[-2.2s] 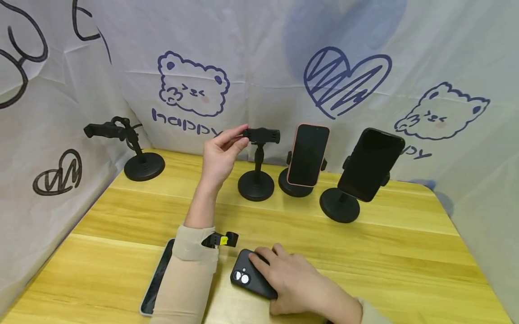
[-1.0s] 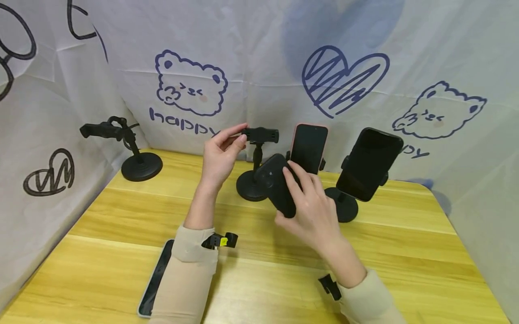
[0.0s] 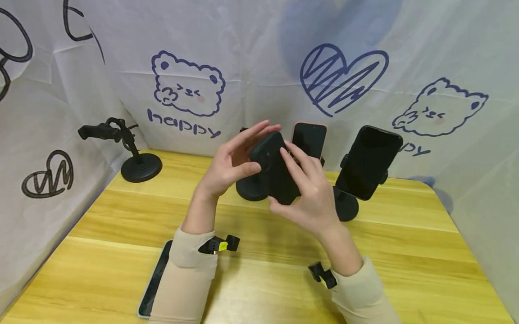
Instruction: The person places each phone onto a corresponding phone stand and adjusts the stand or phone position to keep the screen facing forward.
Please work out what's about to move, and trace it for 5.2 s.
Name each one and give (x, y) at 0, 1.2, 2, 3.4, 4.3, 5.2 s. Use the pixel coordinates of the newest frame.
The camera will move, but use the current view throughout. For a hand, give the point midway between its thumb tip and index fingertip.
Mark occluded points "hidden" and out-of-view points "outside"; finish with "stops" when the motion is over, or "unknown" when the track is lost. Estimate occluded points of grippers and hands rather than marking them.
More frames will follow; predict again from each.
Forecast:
black-cased phone: (275, 168) (286, 160) (304, 150) (308, 147) (278, 93) (271, 102)
left hand: (264, 144) (283, 144) (282, 144) (268, 138) (243, 134) (243, 135)
right hand: (272, 173) (278, 172) (299, 162) (309, 149) (283, 97) (275, 103)

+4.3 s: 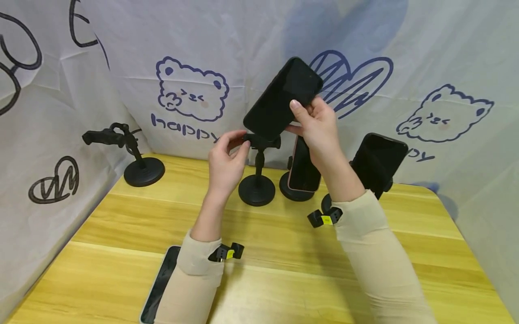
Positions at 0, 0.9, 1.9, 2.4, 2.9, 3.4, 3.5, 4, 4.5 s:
black-cased phone: (282, 99) (275, 108) (278, 108) (276, 109) (274, 112) (270, 115) (268, 119) stops
right hand: (288, 102) (279, 108) (279, 110) (278, 111) (278, 117) (272, 118) (270, 119) (269, 110) (269, 93)

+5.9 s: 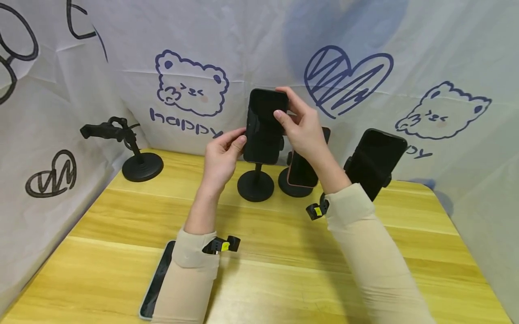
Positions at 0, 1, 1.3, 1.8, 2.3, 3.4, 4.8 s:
black-cased phone: (265, 126) (266, 128) (265, 134) (264, 137) (262, 134) stops
left hand: (245, 134) (246, 135) (246, 135) (245, 134) (244, 133) (239, 127) (135, 141)
right hand: (272, 103) (274, 108) (272, 112) (270, 116) (277, 120) (278, 139) (277, 139)

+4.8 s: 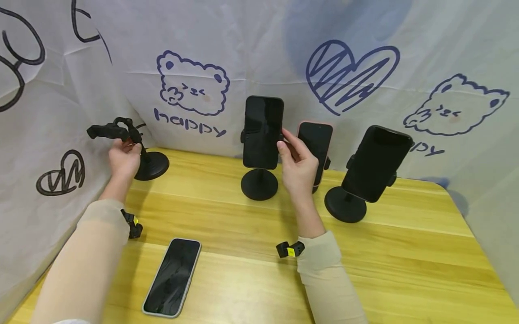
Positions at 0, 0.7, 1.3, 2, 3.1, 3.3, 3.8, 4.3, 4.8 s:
black phone stand with round base: (139, 147) (156, 151) (192, 165) (206, 170) (200, 170) stops
left hand: (141, 141) (159, 143) (190, 156) (202, 160) (193, 156) stops
right hand: (278, 138) (278, 138) (278, 138) (275, 137) (216, 164) (214, 166) (217, 163) (214, 168) (197, 200)

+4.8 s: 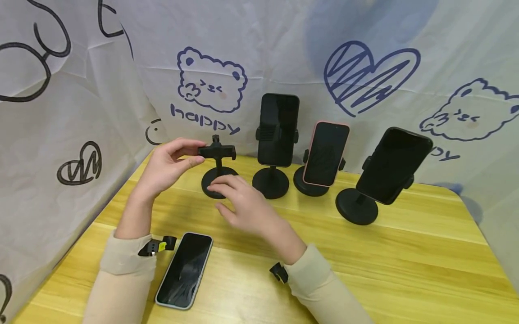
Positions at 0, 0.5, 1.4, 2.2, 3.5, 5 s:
light blue-cased phone: (185, 271) (185, 271) (181, 276) (191, 275) (247, 180) (254, 174)
black phone stand with round base: (218, 167) (219, 166) (223, 165) (222, 165) (220, 150) (220, 150)
left hand: (206, 152) (204, 153) (204, 152) (204, 152) (204, 142) (249, 177)
right hand: (213, 195) (206, 237) (187, 268) (205, 262) (253, 177) (261, 170)

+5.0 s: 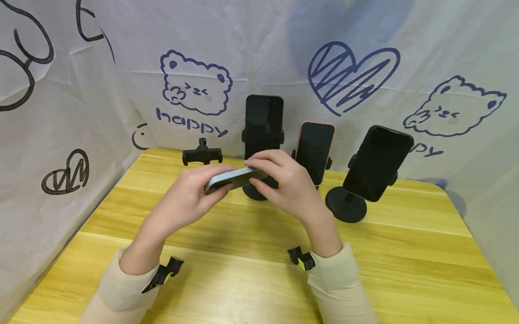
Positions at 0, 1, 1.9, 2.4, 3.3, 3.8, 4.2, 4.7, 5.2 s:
light blue-cased phone: (239, 177) (235, 172) (237, 173) (240, 183) (241, 158) (235, 154) (229, 125) (220, 117) (215, 125)
black phone stand with round base: (204, 157) (204, 157) (204, 157) (204, 157) (204, 157) (204, 157) (204, 157) (191, 167) (190, 167)
left hand: (235, 180) (231, 172) (236, 178) (236, 190) (228, 173) (216, 170) (179, 144) (186, 150) (190, 155)
right hand: (247, 172) (249, 174) (252, 166) (248, 175) (249, 159) (239, 157) (233, 133) (224, 123) (220, 129)

